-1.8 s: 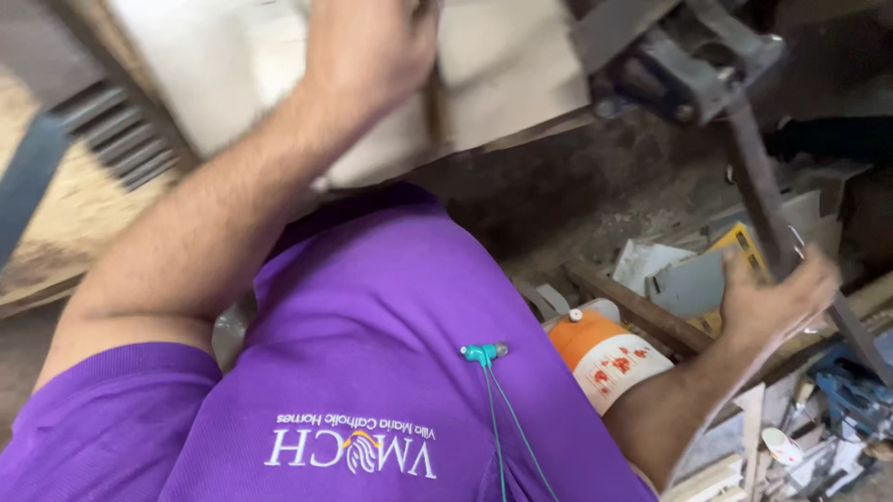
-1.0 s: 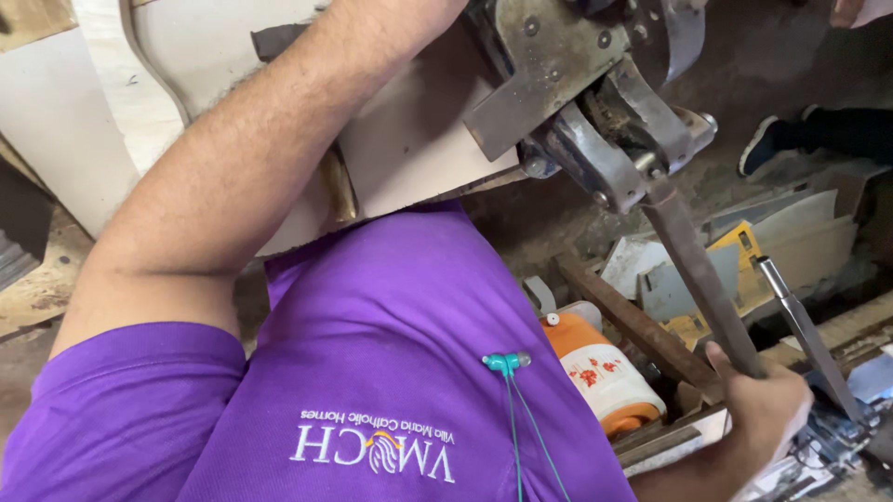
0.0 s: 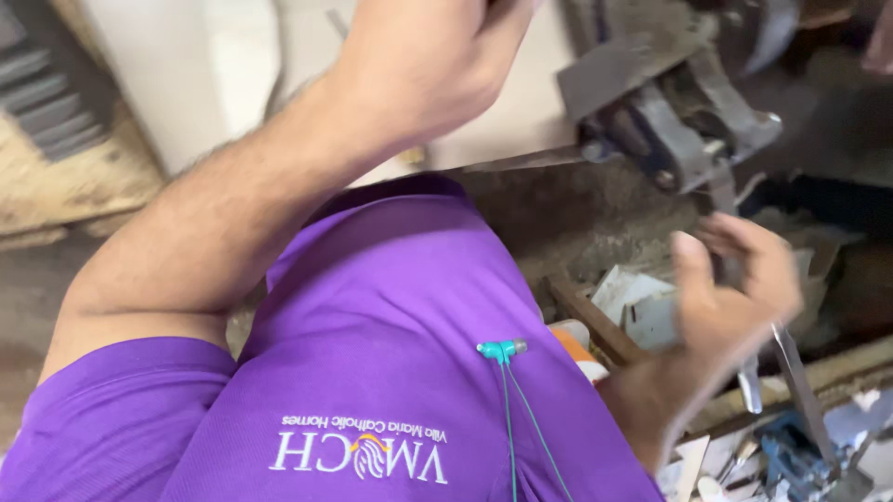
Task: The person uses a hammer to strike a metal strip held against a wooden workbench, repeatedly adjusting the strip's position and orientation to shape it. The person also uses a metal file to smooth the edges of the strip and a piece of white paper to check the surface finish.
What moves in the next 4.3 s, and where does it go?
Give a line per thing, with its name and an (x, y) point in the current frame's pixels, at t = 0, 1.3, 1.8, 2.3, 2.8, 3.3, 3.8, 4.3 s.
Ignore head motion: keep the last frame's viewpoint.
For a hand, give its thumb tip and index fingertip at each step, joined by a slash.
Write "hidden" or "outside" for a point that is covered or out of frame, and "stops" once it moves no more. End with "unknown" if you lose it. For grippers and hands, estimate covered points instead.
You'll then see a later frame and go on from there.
narrow dark metal strip with bent end: hidden (202, 212) (246, 193) (261, 175) (247, 183) (261, 188) (255, 191) (275, 150)
curved white wooden template: (246, 67) (117, 254) (104, 269) (53, 297) (306, 171) (285, 178) stops
wooden-handled hammer: (397, 165) (397, 165) (397, 165) (397, 165) (397, 165) (479, 95) (468, 100) (343, 160)
left hand: (509, 20)/(498, 15) (153, 149)/(202, 146) (206, 137)/(227, 124) (229, 121)/(232, 115) (230, 141)/(223, 139) (232, 140)/(233, 147) (228, 143)/(227, 150) (211, 101)/(225, 130)
right hand: (664, 240)/(706, 226) (234, 266)/(305, 127) (262, 251)/(276, 153) (271, 245)/(245, 175) (381, 186)/(407, 98) (513, 103)/(540, 75) (493, 99)/(501, 55) (393, 187)/(412, 135)

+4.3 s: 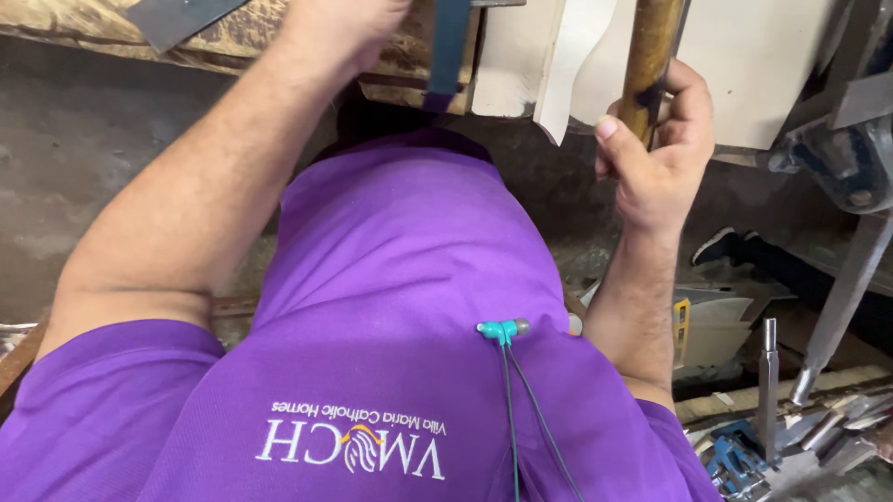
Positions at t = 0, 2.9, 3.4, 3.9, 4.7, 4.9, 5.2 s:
narrow dark metal strip with bent end: (448, 49) hidden hidden hidden (495, 80) (499, 76) (507, 74)
curved white wooden template: (572, 63) (572, 63) (572, 63) (591, 61) (561, 68) (556, 69) (557, 77)
wooden-handled hammer: (652, 63) outside (748, 55) (739, 77) stops
right hand: (606, 120)/(646, 72) (582, 37)/outside (705, 88)/(733, 40) (552, 91)/(611, 34) (464, 144)/(620, 17) (481, 131)/(626, 20) (495, 140)/(634, 31)

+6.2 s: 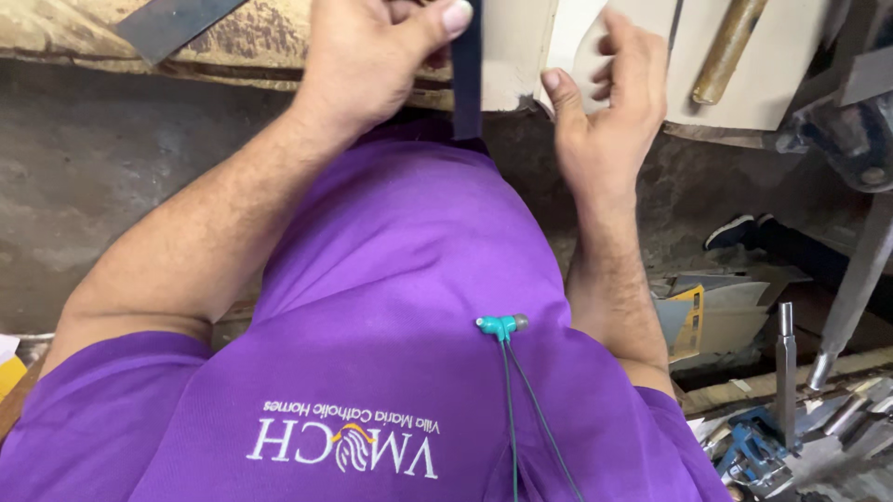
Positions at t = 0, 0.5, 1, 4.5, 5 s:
narrow dark metal strip with bent end: (467, 67) (492, 58) (500, 62) (510, 73) (495, 72)
right hand: (542, 74)/(593, 14) (489, 63)/(489, 67) (497, 56)/(500, 69) (500, 81)/(495, 62) (552, 38)/(615, 17)

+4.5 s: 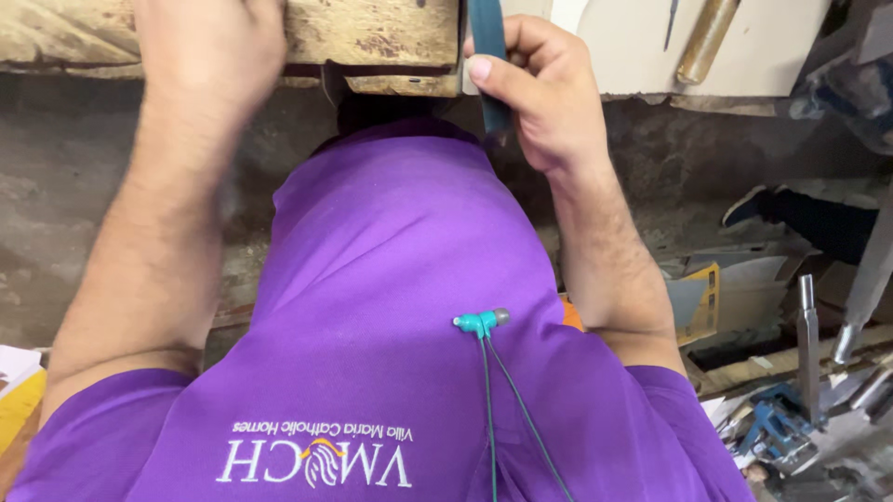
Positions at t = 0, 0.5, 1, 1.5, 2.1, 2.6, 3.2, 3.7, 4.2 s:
narrow dark metal strip with bent end: (488, 56) (471, 56) (453, 56) (432, 56) (445, 54) (439, 55) (425, 72) (441, 81) (444, 83)
curved white wooden template: (568, 14) (568, 14) (477, 38) (467, 47) (475, 52) (479, 48) (534, 34) stops
wooden-handled hammer: (709, 38) (709, 38) (709, 38) (709, 38) (709, 38) (709, 38) (709, 38) (684, 13) (492, 13)
right hand: (477, 65)/(472, 46) (533, 16)/outside (447, 73)/outside (414, 122)/outside (441, 124)/outside (435, 127)/outside (596, 29)/outside outside (554, 78)/outside

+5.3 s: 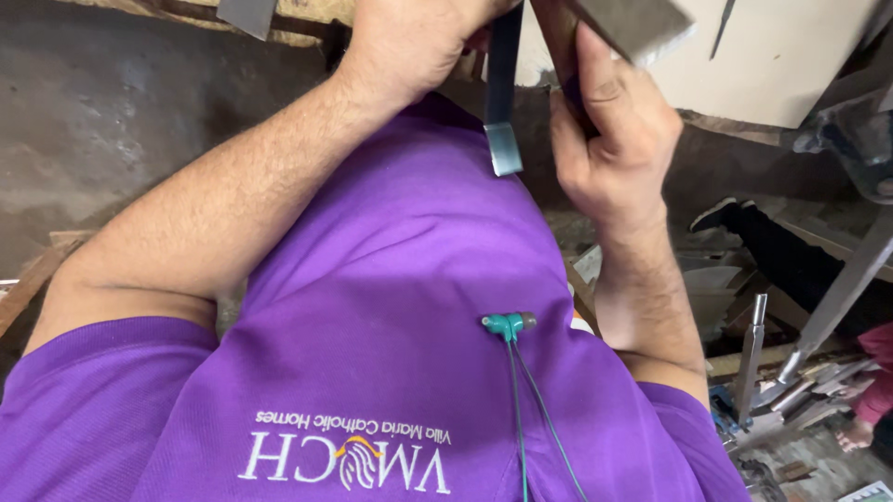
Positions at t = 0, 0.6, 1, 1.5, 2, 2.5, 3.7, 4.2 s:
narrow dark metal strip with bent end: (502, 81) (493, 80) (491, 66) (492, 62) (492, 64) (492, 65) hidden (486, 66)
curved white wooden template: (591, 45) (591, 45) (591, 45) (591, 45) (591, 45) (591, 45) (538, 50) (527, 58)
wooden-handled hammer: (565, 49) (586, 51) (595, 50) (582, 53) (581, 53) (638, 53) (744, 72) (744, 72)
left hand: outside/(501, 10) outside/(496, 7) outside outside unknown
right hand: (567, 92)/(586, 31) (572, 87)/(621, 12) (568, 81)/(615, 16) (565, 91)/(609, 25) (568, 89)/(604, 27) (610, 96)/(685, 27) (511, 93)/outside (457, 143)/outside

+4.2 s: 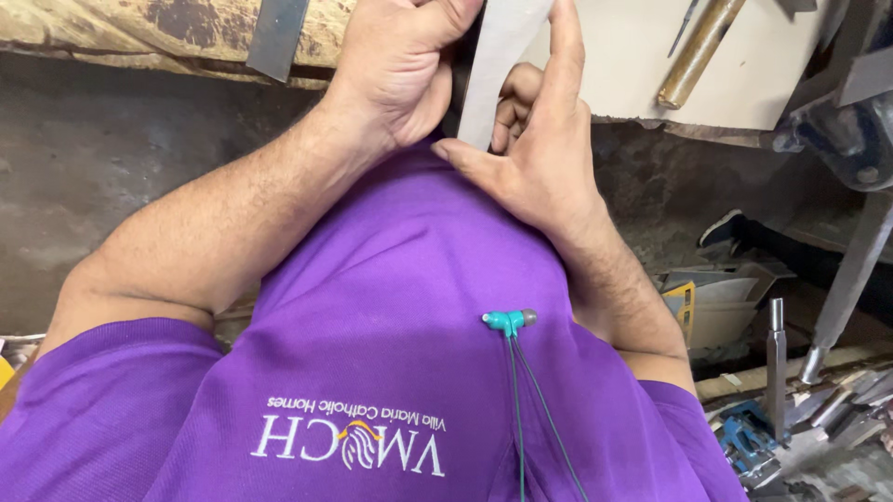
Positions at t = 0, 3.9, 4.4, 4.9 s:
curved white wooden template: (500, 59) (551, 78) (550, 53) (549, 25)
right hand: (443, 141)/outside (632, 168)/(616, 64) unknown

